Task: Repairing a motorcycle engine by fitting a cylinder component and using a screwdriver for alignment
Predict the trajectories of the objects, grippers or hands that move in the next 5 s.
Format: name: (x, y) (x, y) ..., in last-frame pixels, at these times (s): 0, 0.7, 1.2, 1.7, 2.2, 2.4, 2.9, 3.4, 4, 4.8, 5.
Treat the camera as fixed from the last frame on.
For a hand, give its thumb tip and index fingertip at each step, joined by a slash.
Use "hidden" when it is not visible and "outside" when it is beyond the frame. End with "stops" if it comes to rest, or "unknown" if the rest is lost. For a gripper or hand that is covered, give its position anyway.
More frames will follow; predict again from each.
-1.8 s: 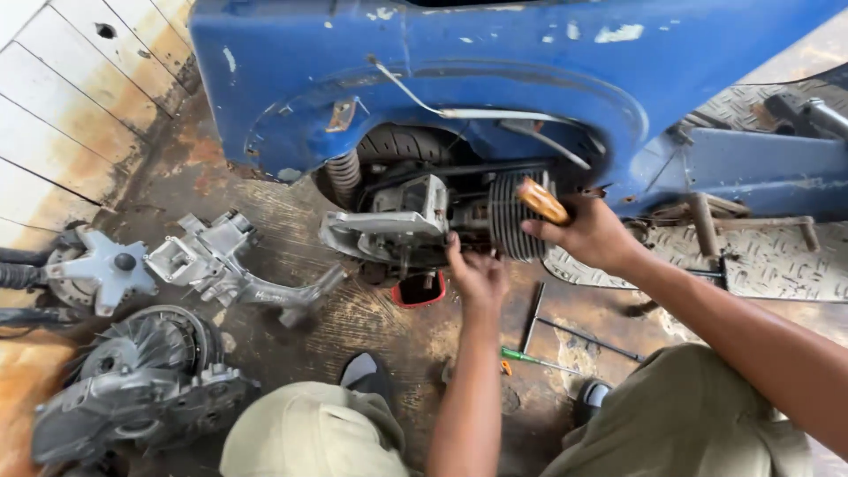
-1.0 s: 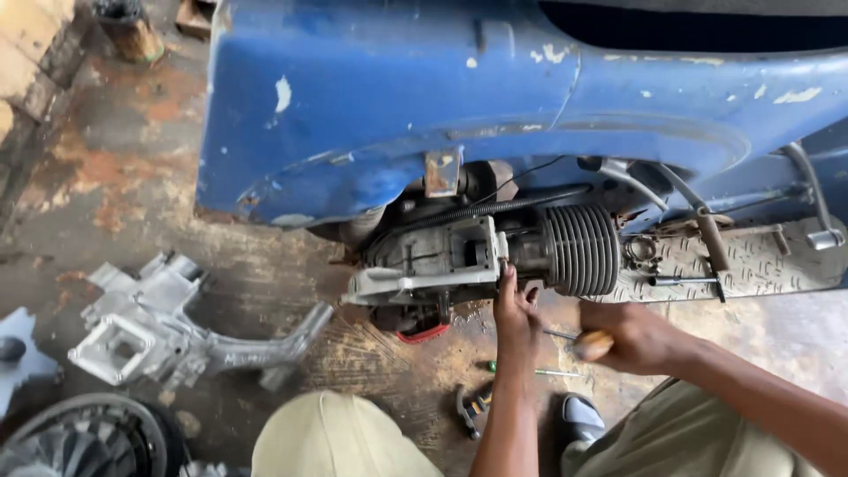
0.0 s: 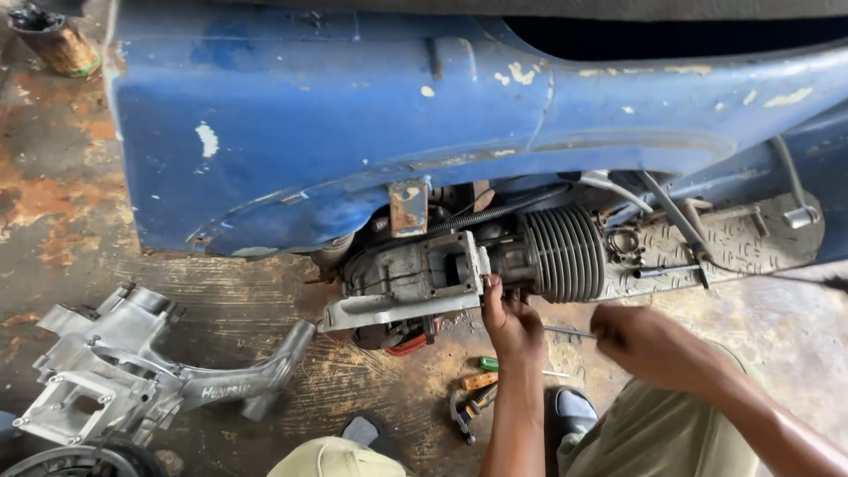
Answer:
finned engine cylinder: (556, 254) (557, 259) (561, 260) (557, 267) (574, 276) (578, 278) (571, 276) (555, 264) (552, 271) (572, 281) (572, 282)
left hand: (497, 282)/(498, 279) (504, 278)/(504, 276) (510, 279)/(506, 276) (493, 304)/(512, 308) (509, 302)/(508, 286) (510, 298)/(509, 278) (506, 295)/(506, 277) (495, 308)/(502, 284) (482, 307)/(499, 278) (511, 304)/(514, 309) (509, 300)/(513, 297)
right hand: (600, 339)/(598, 336) (559, 274)/(597, 225) (557, 274)/(597, 223) (537, 264)/(528, 249) (513, 229)/(505, 230) (508, 229)/(508, 232) (496, 228)/(514, 226) (562, 265)/(554, 234) (527, 242)/(517, 234) (503, 235)/(514, 226) (501, 243)/(514, 234)

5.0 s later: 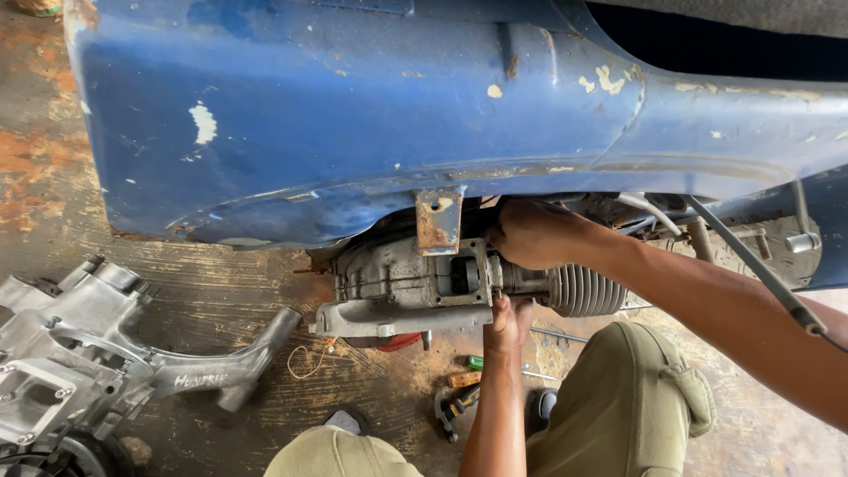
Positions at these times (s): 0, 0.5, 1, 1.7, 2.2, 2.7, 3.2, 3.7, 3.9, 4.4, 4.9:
finned engine cylinder: (579, 288) (574, 287) (574, 264) (580, 262) (580, 269) (584, 268) (577, 270) (577, 269) (581, 270) stops
left hand: (508, 299)/(513, 296) (513, 306)/(510, 294) (511, 308)/(511, 299) (520, 294)/(509, 251) (481, 306)/(470, 268) (488, 310)/(475, 275) (520, 301)/(502, 266) (510, 308)/(506, 310) (523, 319)/(514, 311) (512, 301)/(462, 319) (507, 300)/(462, 301)
right hand: (512, 244)/(526, 235) (545, 249)/(531, 237) (600, 299)/(602, 202) (578, 279)/(583, 194) (593, 286)/(596, 202) (602, 306)/(584, 208) (586, 301)/(582, 202) (597, 298)/(594, 204) (604, 305)/(591, 199) (610, 313)/(592, 204) (606, 304)/(589, 202)

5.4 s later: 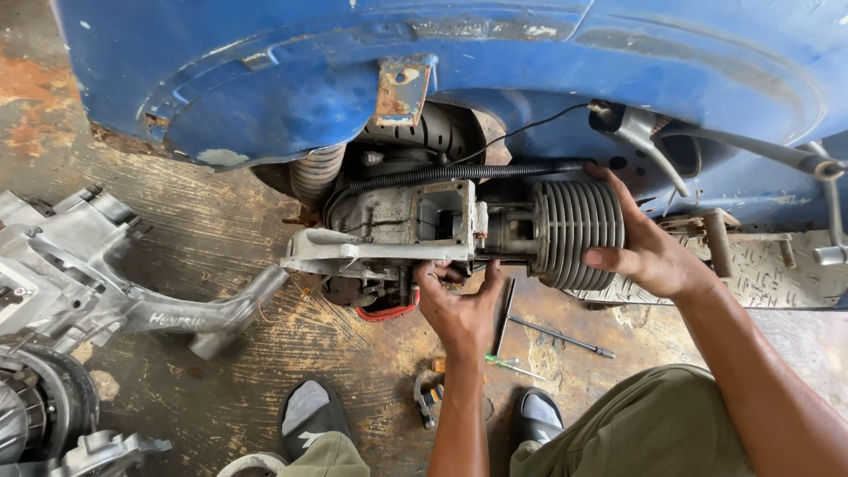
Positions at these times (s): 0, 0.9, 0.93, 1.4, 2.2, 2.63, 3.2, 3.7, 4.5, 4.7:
left hand: (497, 261)/(447, 261) (503, 284)/(501, 281) (499, 278)/(497, 273) (533, 218)/(515, 171) (480, 214)/(471, 198) (479, 219)/(464, 192) (485, 223)/(468, 193) (478, 221)/(465, 196) stops
right hand: (594, 263)/(585, 166) (570, 270)/(583, 175) (573, 270)/(585, 177) (582, 254)/(596, 163) (578, 255)/(597, 168) (581, 253)/(599, 167) (577, 254)/(595, 166) (574, 252)/(591, 169) (571, 254)/(587, 169) (568, 257)/(587, 173)

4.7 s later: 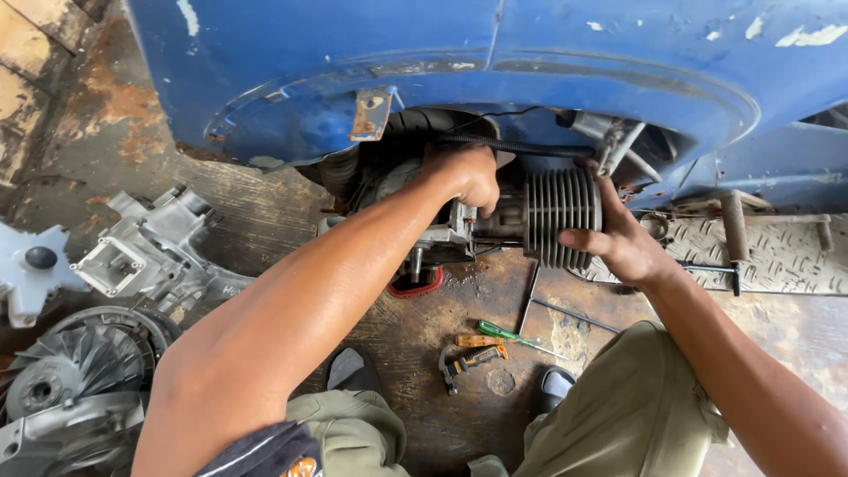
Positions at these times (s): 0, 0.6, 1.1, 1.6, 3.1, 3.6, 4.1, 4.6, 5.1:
left hand: (487, 216)/(479, 194) (509, 220)/(503, 199) (524, 262)/(487, 225) (526, 262)/(479, 216) (407, 246)/(431, 255) (408, 249)/(419, 261) (411, 249)/(417, 257) (410, 243)/(425, 253) (484, 266)/(497, 242)
right hand: (560, 242)/(586, 165) (551, 241)/(583, 167) (558, 242)/(590, 167) (558, 238)/(591, 164) (559, 239)/(588, 167) (572, 237)/(600, 164) (567, 236)/(597, 165) (577, 232)/(607, 159) (556, 196)/(554, 177)

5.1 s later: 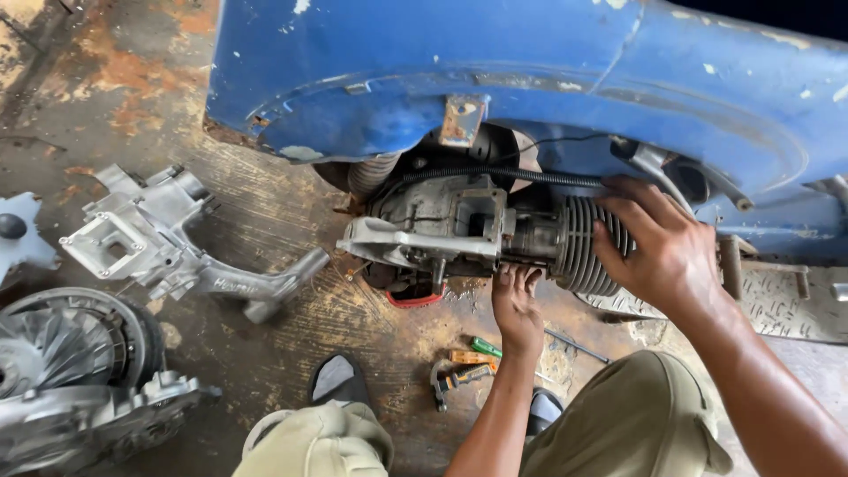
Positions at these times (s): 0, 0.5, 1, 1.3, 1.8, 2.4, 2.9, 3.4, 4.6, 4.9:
orange-handled screwdriver: (473, 358) (473, 358) (473, 358) (473, 358) (473, 358) (473, 358) (473, 358) hidden (650, 331) (603, 336)
finned engine cylinder: (586, 245) (585, 264) (589, 269) (591, 271) (579, 243) (593, 246) (581, 233) (560, 240) (586, 240) (586, 250)
left hand: (506, 281)/(517, 258) (512, 278)/(514, 288) (511, 277)/(516, 284) (513, 266)/(515, 275) (510, 263)/(516, 259) (518, 245)/(517, 253) (491, 256)/(502, 251) (481, 248)/(498, 242) (506, 262)/(509, 255) (514, 262)/(518, 250)
right hand: (604, 221)/(605, 203) (549, 211)/(536, 201) (533, 214)/(523, 210) (524, 221)/(515, 210) (580, 228)/(577, 198) (580, 247)/(620, 201) (580, 300)/(585, 303) (504, 352)/(497, 343) (577, 253)/(581, 243) (560, 260)/(559, 249)

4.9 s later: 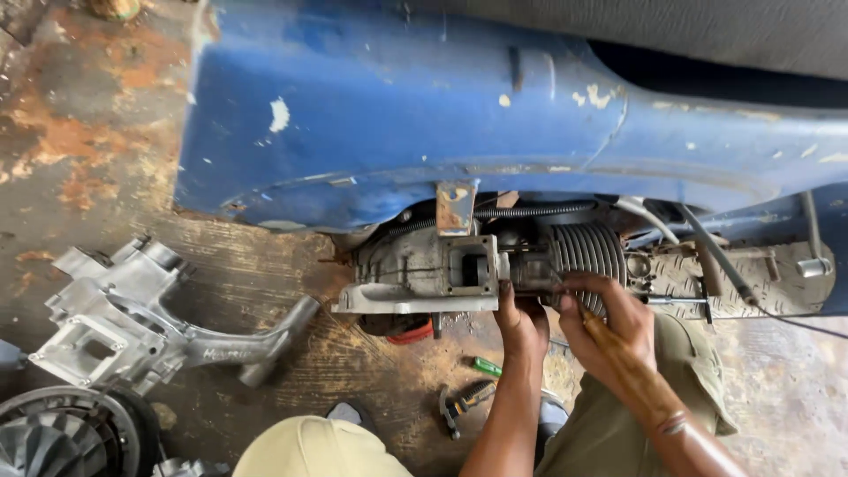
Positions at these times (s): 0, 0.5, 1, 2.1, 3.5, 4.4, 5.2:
orange-handled screwdriver: (623, 362) (592, 364) (559, 363) (582, 332) (591, 226) (576, 232) (589, 282)
finned engine cylinder: (580, 262) (579, 254) (583, 270) (574, 258) (578, 288) (578, 290) (579, 298)
left hand: (512, 282)/(513, 268) (522, 303)/(534, 288) (519, 323)/(521, 315) (531, 303)/(526, 295) (505, 303)/(509, 280) (508, 307)/(512, 291) (501, 319)/(505, 314)
right hand: (572, 294)/(571, 284) (538, 301)/(544, 281) (532, 307)/(525, 282) (526, 284)/(527, 283) (528, 256)/(536, 255) (519, 257)/(534, 253) (547, 259)/(537, 238)

